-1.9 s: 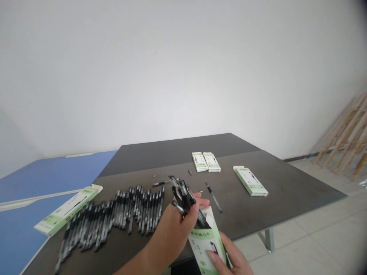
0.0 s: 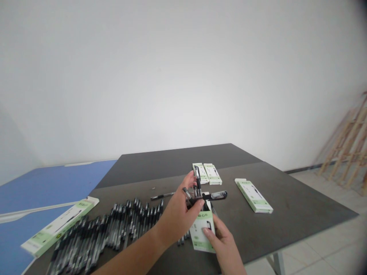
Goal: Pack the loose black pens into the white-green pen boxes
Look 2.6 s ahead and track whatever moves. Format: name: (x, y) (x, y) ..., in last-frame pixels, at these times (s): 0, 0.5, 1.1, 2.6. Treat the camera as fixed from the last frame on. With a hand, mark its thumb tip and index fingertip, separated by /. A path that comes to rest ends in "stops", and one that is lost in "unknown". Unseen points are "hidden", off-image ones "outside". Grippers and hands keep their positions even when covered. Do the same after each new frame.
bunch of black pens: (198, 194) (186, 193) (190, 195) (204, 211)
left hand: (200, 200)/(195, 171) (188, 182)/(196, 183) (196, 189)/(193, 171) (201, 212)/(210, 200)
right hand: (204, 228)/(202, 215) (202, 233)/(200, 219) (203, 235)/(200, 222) (207, 237)/(206, 223)

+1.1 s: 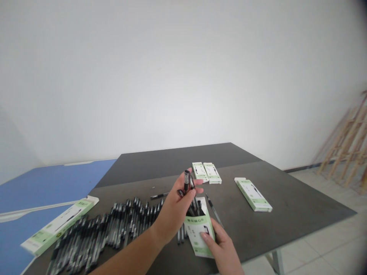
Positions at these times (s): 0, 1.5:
bunch of black pens: (190, 195) (204, 211)
left hand: (195, 189)/(192, 171) (200, 212)/(210, 200)

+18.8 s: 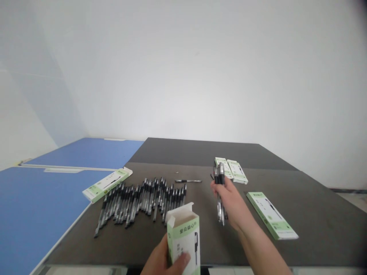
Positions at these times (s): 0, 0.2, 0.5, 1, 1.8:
white-green pen box: (185, 243) (198, 247) (202, 250) (202, 252) (200, 243)
bunch of black pens: (220, 192) (224, 204) (224, 199) (221, 201) (208, 213)
left hand: (189, 254)/(187, 237) (204, 264)/(203, 235) (209, 271)/(209, 237) (207, 273)/(209, 238) (201, 256)/(203, 228)
right hand: (213, 184)/(210, 179) (216, 193)/(217, 184) (213, 192)/(214, 186) (213, 195)/(210, 196) (202, 224)/(197, 213)

